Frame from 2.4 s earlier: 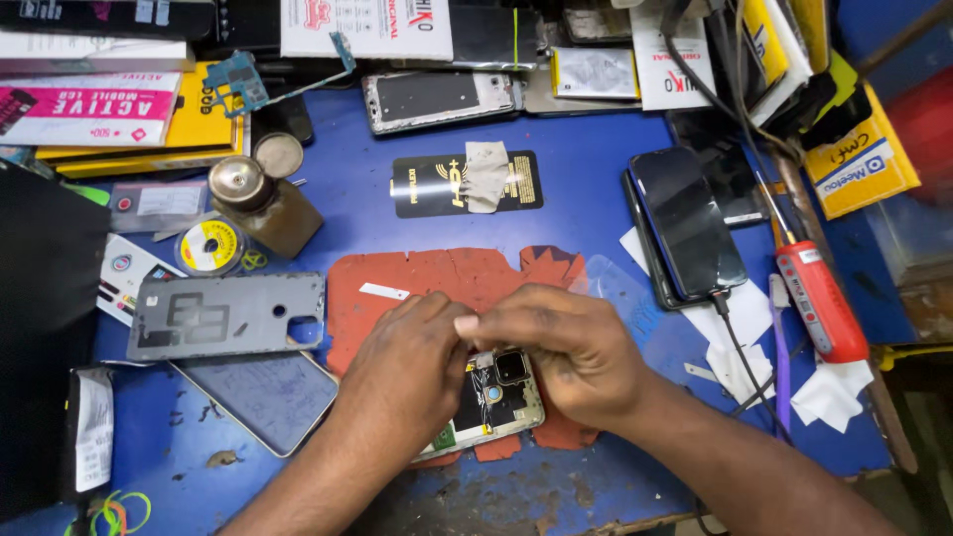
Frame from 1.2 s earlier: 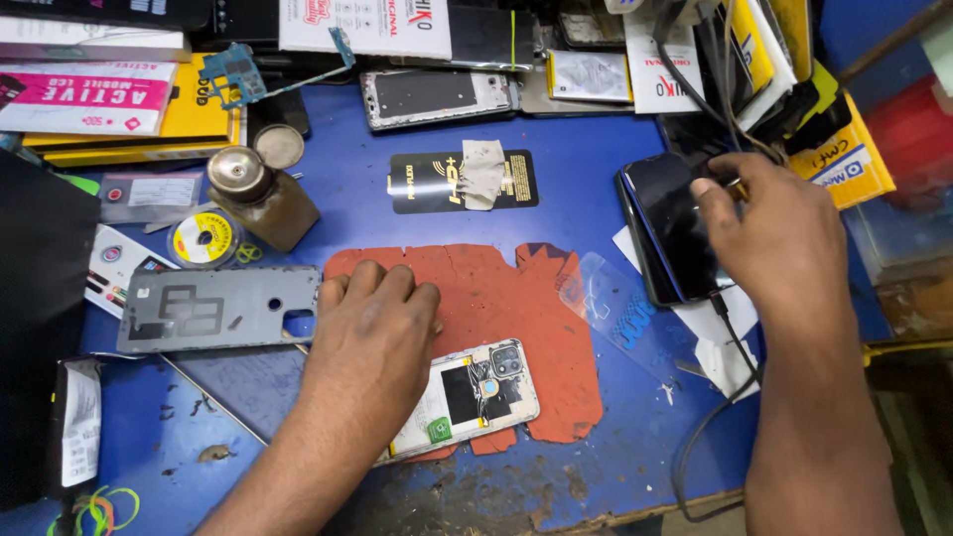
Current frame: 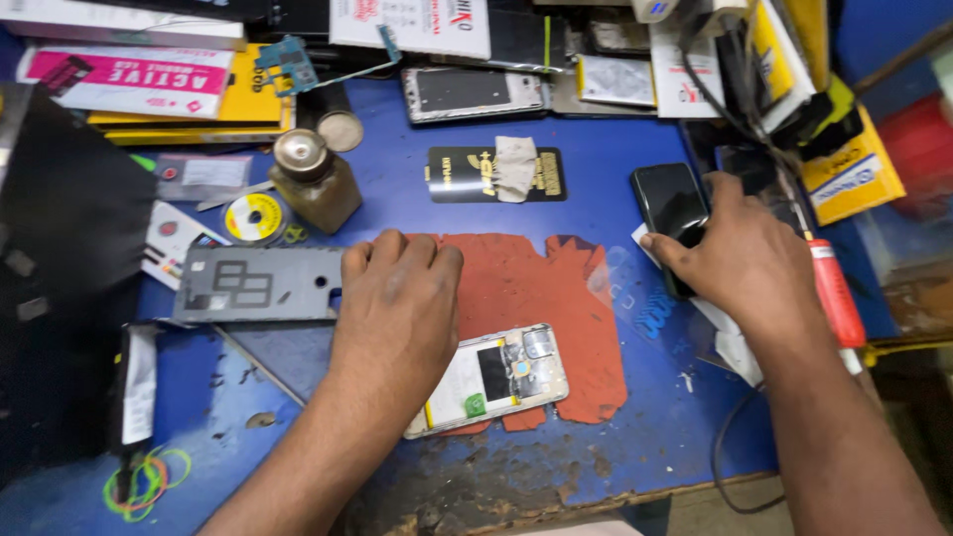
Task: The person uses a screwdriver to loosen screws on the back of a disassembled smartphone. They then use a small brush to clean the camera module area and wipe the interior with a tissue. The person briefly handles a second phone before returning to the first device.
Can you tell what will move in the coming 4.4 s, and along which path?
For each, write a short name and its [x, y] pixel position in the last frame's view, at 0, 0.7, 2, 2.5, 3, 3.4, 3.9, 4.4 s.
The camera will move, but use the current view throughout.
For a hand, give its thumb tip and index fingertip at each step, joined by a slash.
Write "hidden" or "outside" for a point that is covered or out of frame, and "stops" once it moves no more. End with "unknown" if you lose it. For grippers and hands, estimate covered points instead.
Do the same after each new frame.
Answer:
small gold screwdriver: hidden [688, 194] [617, 303] [580, 305] [582, 301] [583, 298] [585, 294] [595, 296]
disassembled white smartphone: [484, 381] [484, 381] [509, 373] [512, 373] [516, 368] [521, 366] [524, 361] [527, 360]
black smartphone: [677, 223] [661, 202] [682, 209] stops
left hand: [441, 292]/[444, 277] [440, 266]/[441, 254] [543, 345]/[529, 321] [535, 347]/[528, 322] [543, 342]/[538, 309] [548, 340]/[541, 308] [545, 341]/[536, 315] [558, 331]/[547, 308]
right hand: [647, 244]/[718, 179] [637, 228]/[697, 140] [605, 322]/[629, 273] [578, 330]/[584, 280] [601, 305]/[566, 274] [610, 299]/[576, 271] [605, 297]/[581, 267] [619, 299]/[602, 253]

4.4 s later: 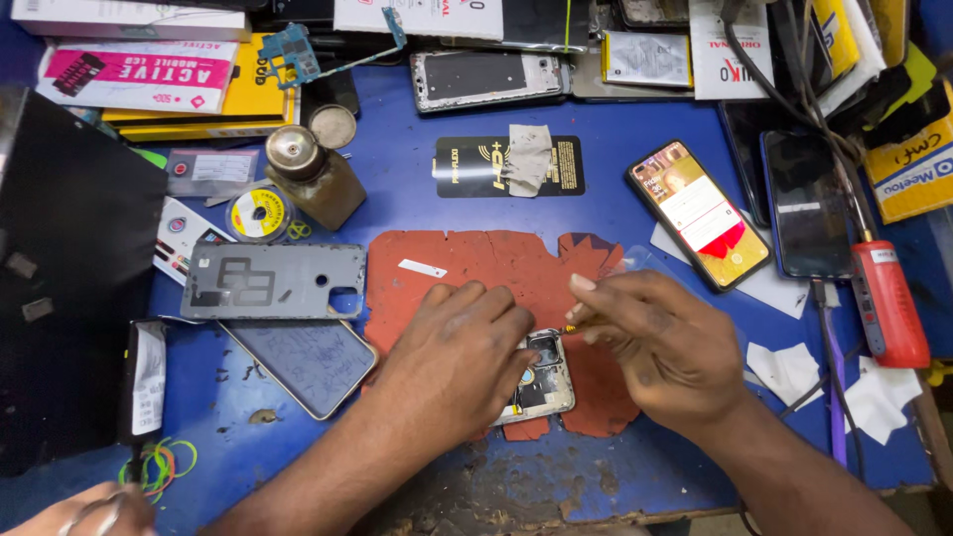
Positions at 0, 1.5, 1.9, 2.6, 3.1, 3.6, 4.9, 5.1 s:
small gold screwdriver: [572, 329] [593, 354] [580, 354] hidden hidden hidden [581, 355] [573, 354]
disassembled white smartphone: [509, 386] [487, 390] [487, 390] [501, 391] [505, 390] [503, 392] [487, 384] [487, 384]
left hand: [533, 363]/[522, 337] [435, 282]/[448, 275] [445, 298]/[459, 299] [509, 333]/[501, 320] [513, 335]/[505, 319] [515, 335]/[507, 322] [472, 317]/[488, 305] [441, 302]/[450, 292]
right hand: [605, 330]/[576, 284] [601, 348]/[603, 313] [585, 355]/[582, 327] [599, 378]/[555, 367] [604, 377]/[559, 364] [610, 365]/[564, 345] [605, 353]/[581, 314] [596, 355]/[567, 318]

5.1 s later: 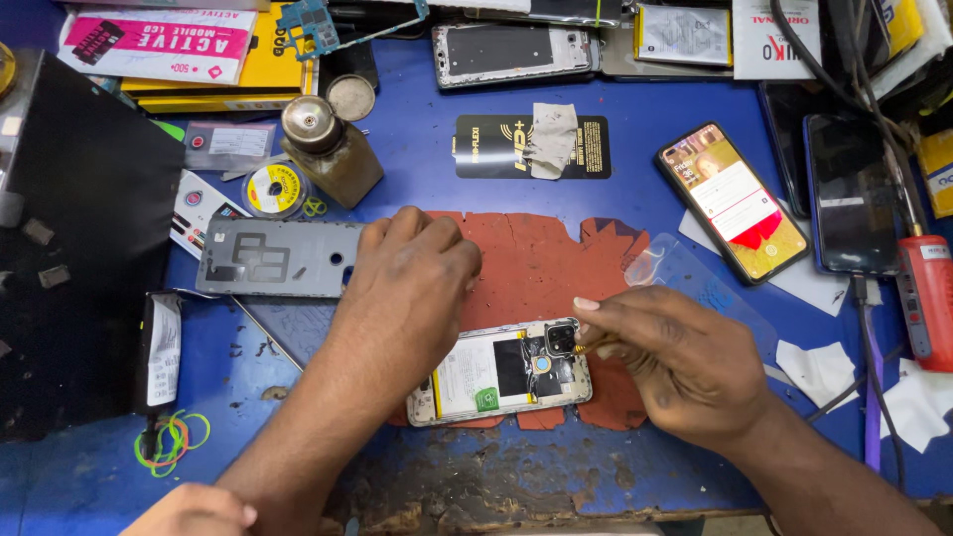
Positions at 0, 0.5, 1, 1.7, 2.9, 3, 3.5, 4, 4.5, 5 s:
small gold screwdriver: [593, 345] [583, 348] hidden hidden [551, 349] [543, 346] [522, 375] stops
disassembled white smartphone: [499, 372] [499, 372] [499, 372] [516, 380] [490, 378] [490, 378] [490, 378] [477, 396] [483, 387] [481, 399]
left hand: [455, 285]/[464, 275] [474, 302]/[465, 282] [460, 274]/[474, 262] [523, 355]/[535, 333] [485, 312]/[478, 294] [476, 311]/[466, 289] [436, 270]/[450, 262] [475, 356]/[489, 325] [481, 351]/[494, 312] [500, 374]/[518, 341]
right hand: [617, 348]/[588, 306] [614, 347]/[586, 312] [604, 378]/[567, 376] [622, 371]/[560, 353] [586, 356]/[566, 318] [579, 358]/[554, 321] [528, 410]/[500, 396] [561, 375]/[490, 367] [554, 364]/[498, 351] [560, 366]/[526, 338]

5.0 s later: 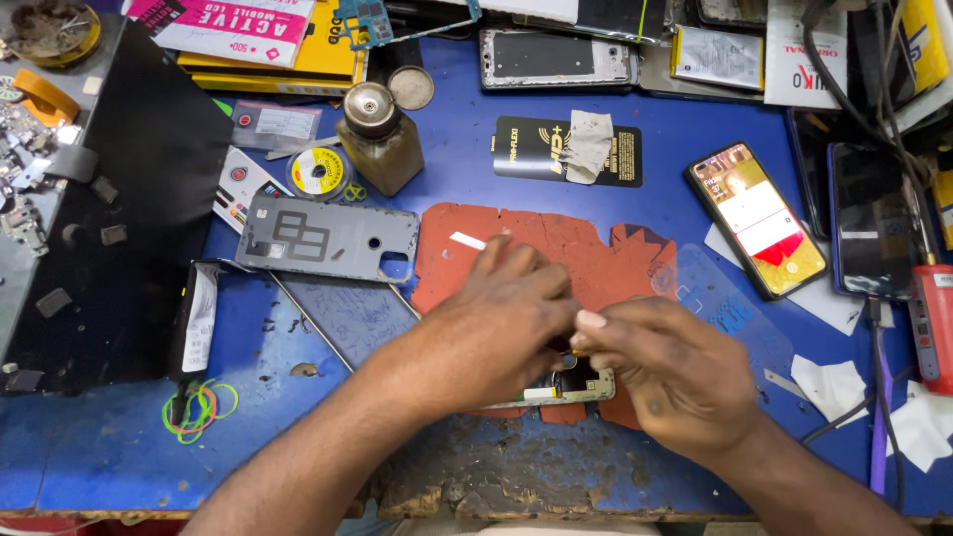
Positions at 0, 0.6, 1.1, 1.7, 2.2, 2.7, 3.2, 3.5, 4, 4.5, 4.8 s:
small gold screwdriver: [578, 351] [587, 361] hidden hidden hidden [608, 352] hidden hidden hidden hidden hidden
disassembled white smartphone: [532, 380] [530, 364] [540, 368] [553, 383] [551, 378] [544, 373] [544, 373] [543, 382] stops
left hand: [550, 358]/[568, 329] [499, 283]/[521, 277] [531, 313]/[542, 303] [554, 362]/[560, 340] [536, 352]/[552, 338] [553, 340]/[565, 328] [527, 298]/[531, 282] [543, 377]/[560, 320] [542, 378]/[563, 309] stops
right hand: [610, 353]/[591, 321] [594, 370]/[585, 336] [587, 382]/[560, 379] [591, 381]/[568, 376] [607, 379]/[564, 354] [629, 364]/[629, 333] [609, 399]/[580, 378] [588, 433]/[565, 433] [607, 398]/[576, 398] [613, 409]/[571, 403] [608, 403]/[568, 393]

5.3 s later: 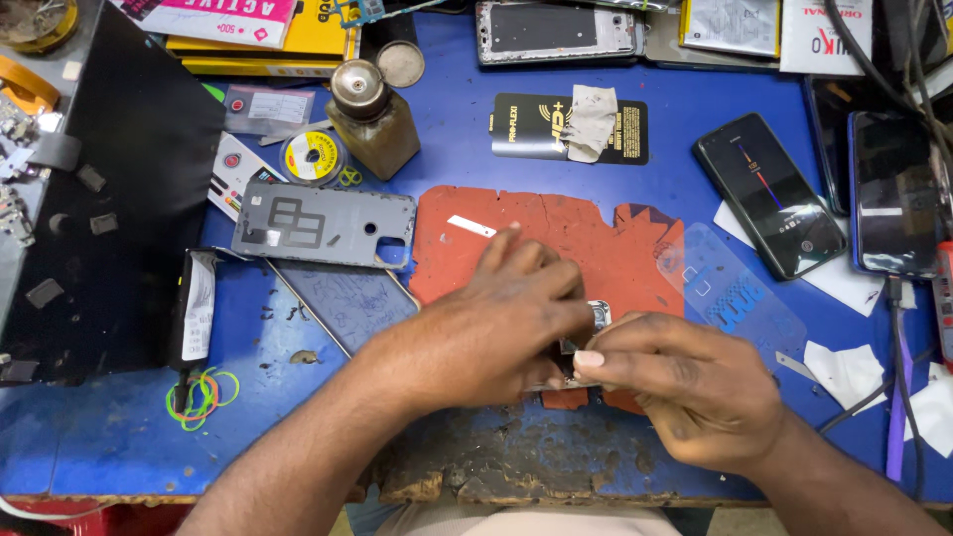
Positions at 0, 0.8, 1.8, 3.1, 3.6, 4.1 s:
small gold screwdriver: hidden [686, 326] hidden [618, 407] [637, 398] [658, 388]
disassembled white smartphone: [560, 357] [527, 365] [511, 395] [545, 379] [558, 379] [531, 374]
left hand: [554, 385]/[584, 333] [490, 247]/[513, 245] [565, 350]/[508, 341] [561, 443]/[580, 418] [561, 439]/[580, 407] [535, 329]/[541, 313]
right hand: [623, 383]/[591, 357] [689, 319]/[704, 289] [618, 445]/[624, 427] [652, 408]/[625, 390] [641, 413]/[625, 386] [656, 389]/[663, 352]

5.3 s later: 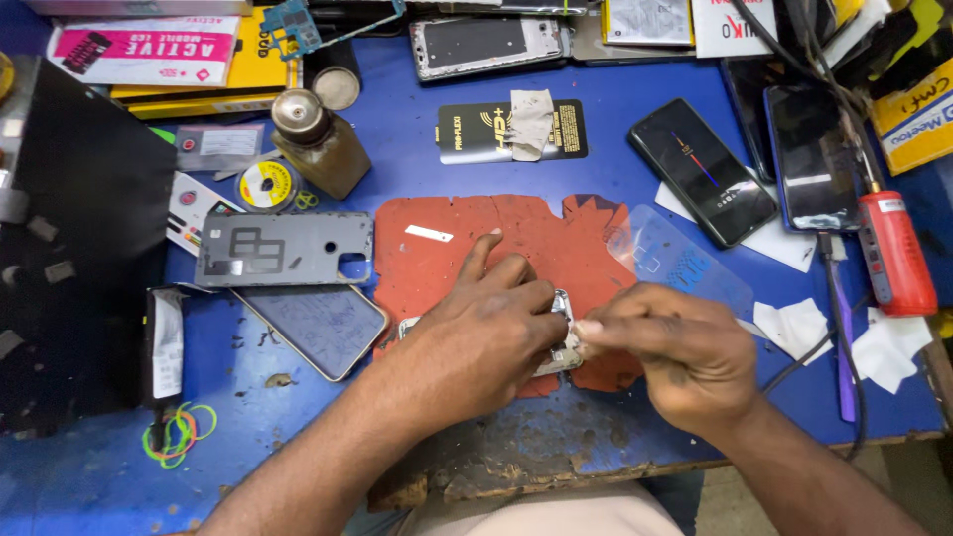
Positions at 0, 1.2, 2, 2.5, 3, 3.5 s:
small gold screwdriver: hidden [581, 343] hidden hidden [566, 336] [562, 339]
disassembled white smartphone: [533, 345] [504, 340] [489, 349] [489, 349] [504, 351] [506, 351]
left hand: [537, 354]/[548, 338] [551, 368]/[554, 337] [470, 275]/[463, 261] [486, 303]/[500, 296] [495, 325]/[513, 312] [497, 330]/[510, 322]
right hand: [609, 343]/[587, 329] [605, 343]/[597, 310] [590, 349]/[578, 325] [589, 341]/[556, 323] [601, 331]/[566, 313] [586, 335]/[563, 306]

